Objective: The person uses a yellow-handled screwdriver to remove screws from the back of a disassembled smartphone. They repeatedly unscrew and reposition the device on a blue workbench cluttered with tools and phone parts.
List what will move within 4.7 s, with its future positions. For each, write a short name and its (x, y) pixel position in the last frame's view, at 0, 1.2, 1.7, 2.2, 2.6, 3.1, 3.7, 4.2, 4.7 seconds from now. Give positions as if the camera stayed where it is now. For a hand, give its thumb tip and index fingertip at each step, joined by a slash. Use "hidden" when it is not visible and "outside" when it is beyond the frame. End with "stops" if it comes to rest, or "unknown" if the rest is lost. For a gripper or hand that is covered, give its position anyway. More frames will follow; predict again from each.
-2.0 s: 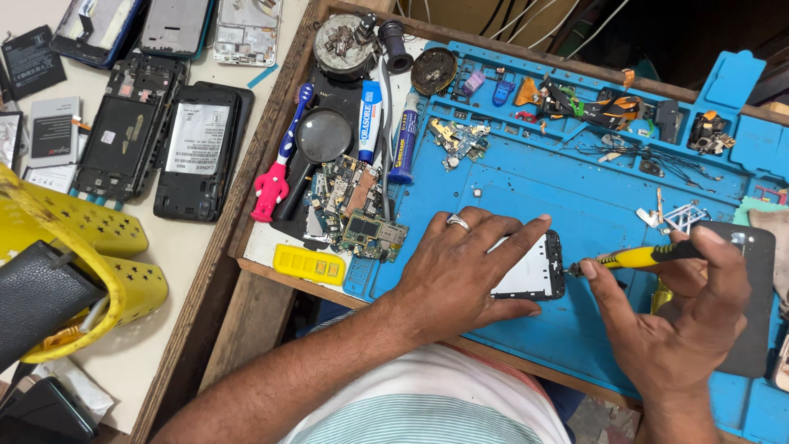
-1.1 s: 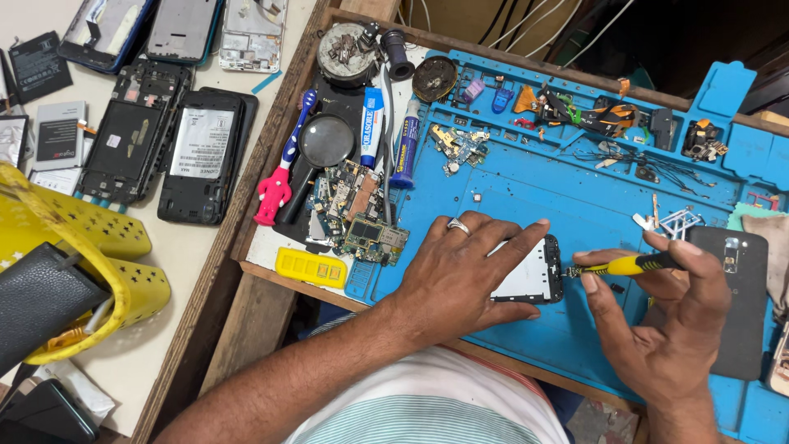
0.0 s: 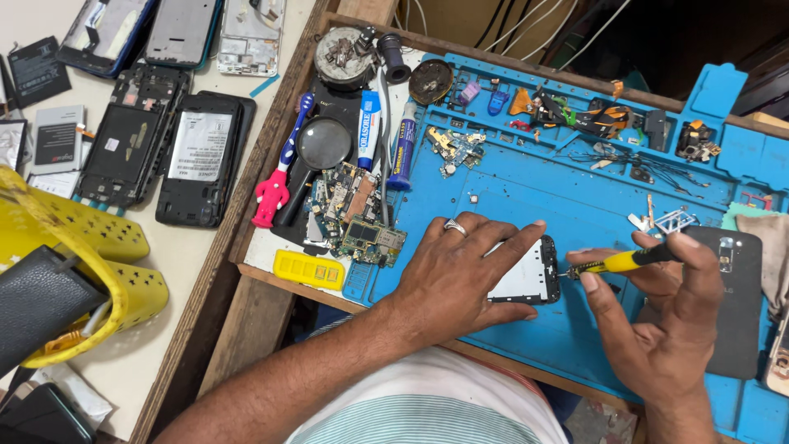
opened smartphone with white inner plate: (514, 277) (515, 278) (515, 276) (514, 277) (514, 277) (522, 283) (517, 298) stops
yellow and black screwdriver: (624, 261) (624, 268) (628, 265) (634, 261) (642, 265) (688, 266) (665, 262) (653, 255) (655, 254)
left hand: (531, 324)/(539, 227) (531, 320)/(540, 227) (531, 320)/(540, 227) (529, 323)/(539, 227) (531, 322)/(539, 228) (532, 324)/(558, 248) (527, 346)/(570, 243) stops
right hand: (587, 279)/(671, 235) (580, 277)/(668, 252) (581, 276)/(679, 244) (582, 274)/(684, 241) (604, 278)/(703, 246) (634, 282)/(766, 255) (619, 277)/(741, 250) (608, 270)/(728, 234) (611, 269)/(728, 240)

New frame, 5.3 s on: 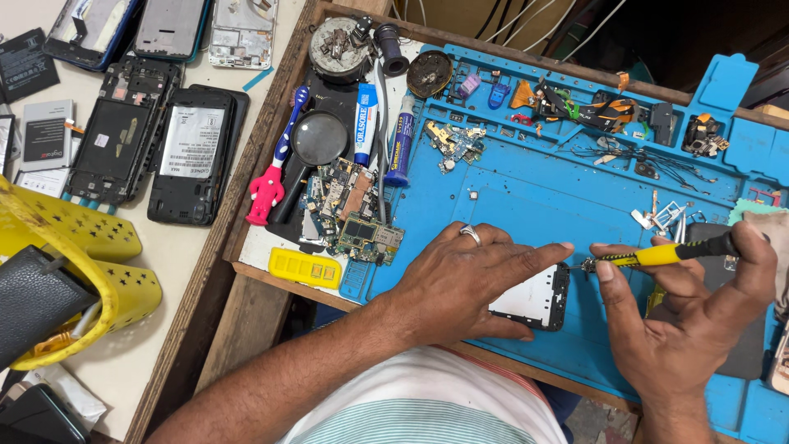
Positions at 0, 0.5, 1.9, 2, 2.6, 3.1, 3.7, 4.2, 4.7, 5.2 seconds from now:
opened smartphone with white inner plate: (515, 297) (515, 298) (489, 367) (473, 402) (454, 413) (471, 387) (507, 336) (522, 314) (530, 318) (513, 237)
yellow and black screwdriver: (657, 255) (642, 260) (570, 330) (542, 362) (500, 387) (543, 340) (630, 291) (650, 280) (729, 292) (758, 297)
left hand: (525, 347)/(568, 245) (525, 348)/(568, 246) (495, 413)/(520, 317) (478, 420)/(495, 348) (445, 417)/(460, 388) (479, 424)/(486, 344) (524, 383)/(518, 296) (537, 362)/(537, 278) (537, 365)/(540, 284) (534, 288)/(568, 247)
right hand: (608, 267)/(728, 237) (594, 276)/(711, 248) (545, 338)/(617, 315) (524, 367)/(579, 344) (482, 394)/(515, 358) (517, 362)/(573, 322) (591, 308)/(681, 263) (604, 288)/(714, 260) (659, 299)/outside (684, 299)/(721, 295)

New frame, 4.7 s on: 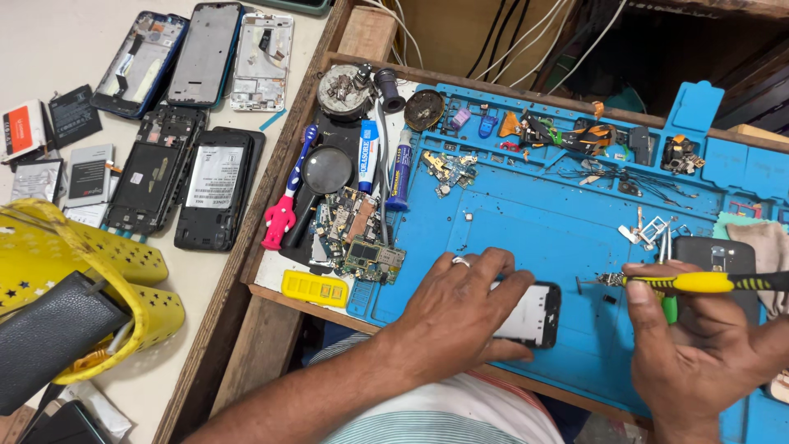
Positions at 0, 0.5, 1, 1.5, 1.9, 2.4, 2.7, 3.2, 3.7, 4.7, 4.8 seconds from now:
opened smartphone with white inner plate: (518, 314) (492, 236) (533, 234) (506, 324) (506, 326) (517, 323) (519, 323) (524, 322) (531, 333) (530, 330) (526, 336)
yellow and black screwdriver: (703, 282) (731, 286) (735, 287) (712, 290) (657, 271) (640, 269) (627, 268) (631, 279) (720, 270) (645, 269) (657, 266)
left hand: (526, 359)/(525, 282) (515, 282)/(543, 243) (513, 263)/(545, 223) (516, 316)/(537, 279) (521, 326)/(520, 276) (531, 366)/(519, 279) (531, 367)/(522, 279) (528, 369)/(527, 282) (529, 383)/(548, 298) (547, 360)/(547, 292) (546, 325)/(548, 287)
right hand: (641, 295)/(777, 274) (663, 292)/(698, 287) (667, 291)/(728, 275) (649, 298)/(731, 283) (611, 286)/(726, 263) (605, 284)/(706, 254) (592, 279)/(684, 253) (597, 285)/(688, 269) (662, 279)/(663, 271) (612, 282)/(715, 240) (619, 280)/(728, 244)

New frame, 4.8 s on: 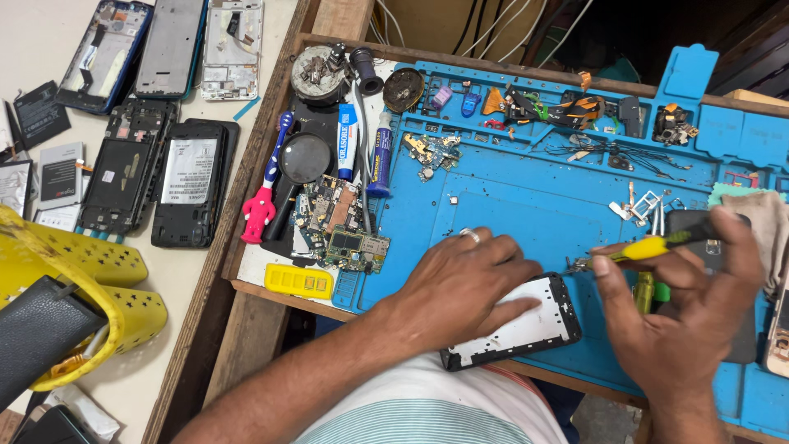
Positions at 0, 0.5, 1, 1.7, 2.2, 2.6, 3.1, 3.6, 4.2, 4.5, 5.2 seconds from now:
opened smartphone with white inner plate: (514, 324) (510, 329) (510, 329) (520, 303) (512, 303) stops
yellow and black screwdriver: (645, 248) (672, 247) (668, 248) (644, 258) (648, 261) (633, 265) (627, 268) (625, 273) (629, 274) stops
left hand: (533, 313)/(535, 274) (555, 281)/(553, 275) (559, 264)/(546, 263) (509, 342)/(532, 268) (486, 339)/(541, 279) (485, 338)/(541, 280) (484, 341)/(539, 280) (485, 341)/(539, 279) (487, 340)/(538, 272) (494, 349)/(536, 272) (506, 354)/(532, 271)
right hand: (608, 263)/(716, 223) (627, 268)/(749, 226) (626, 268)/(744, 229) (607, 275)/(712, 234) (611, 276)/(712, 234) (599, 277)/(689, 233) (596, 285)/(678, 240) (585, 283)/(667, 242) (589, 285)/(684, 254) (588, 283)/(669, 247) (598, 289)/(689, 248)

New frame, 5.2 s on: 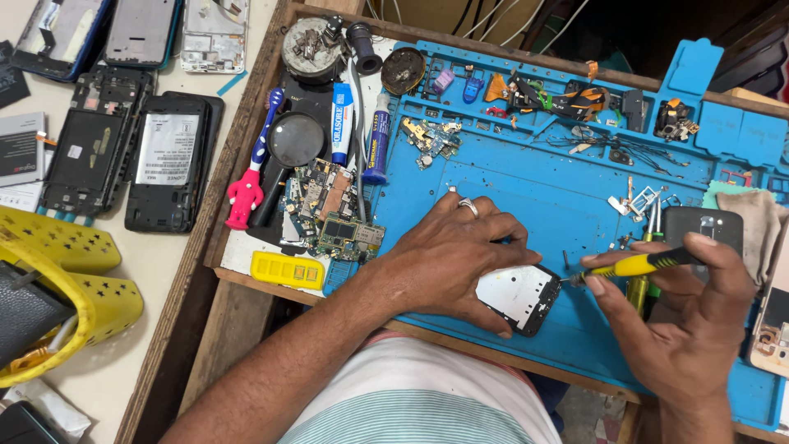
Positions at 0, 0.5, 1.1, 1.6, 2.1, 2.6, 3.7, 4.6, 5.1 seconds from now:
yellow and black screwdriver: (634, 265) (638, 267) (637, 265) (657, 264) (638, 264) (625, 268) (638, 263) stops
right hand: (596, 282)/(693, 244) (595, 282)/(688, 248) (591, 278)/(700, 244) (612, 276)/(723, 250) (598, 282)/(694, 244) (591, 283)/(672, 245) (591, 273)/(699, 241) (599, 275)/(697, 237) (598, 273)/(695, 241)

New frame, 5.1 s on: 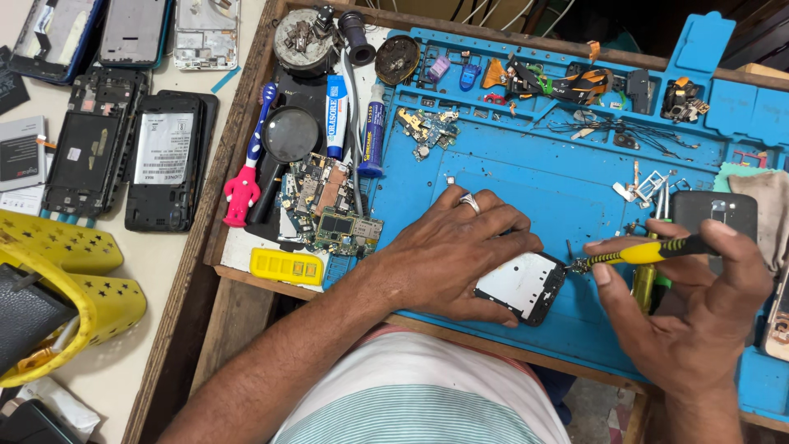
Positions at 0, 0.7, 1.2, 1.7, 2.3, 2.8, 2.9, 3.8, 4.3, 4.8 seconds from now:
opened smartphone with white inner plate: (509, 281) (508, 281) (513, 281) (532, 285) (531, 288) (521, 289) (528, 295) (527, 274) (517, 255) (513, 272)
yellow and black screwdriver: (642, 253) (644, 249) (708, 242) (647, 237) (583, 253) (564, 260) (566, 262) (571, 242) (678, 227) (652, 235)
left hand: (508, 333)/(534, 251) (510, 332)/(533, 250) (509, 330)/(537, 250) (518, 311)/(544, 261) (523, 310)/(537, 277) (513, 295)/(547, 287) (519, 293)/(547, 280) (517, 299)/(549, 281) (533, 294)/(538, 225) (526, 320)/(533, 243)
right hand: (596, 264)/(693, 229) (603, 264)/(705, 229) (650, 255)/(678, 227) (612, 273)/(617, 240) (571, 297)/(560, 269) (582, 294)/(547, 280) (576, 296)/(551, 278) (582, 264)/(552, 261) (641, 254)/(704, 218) (612, 249)/(721, 210)

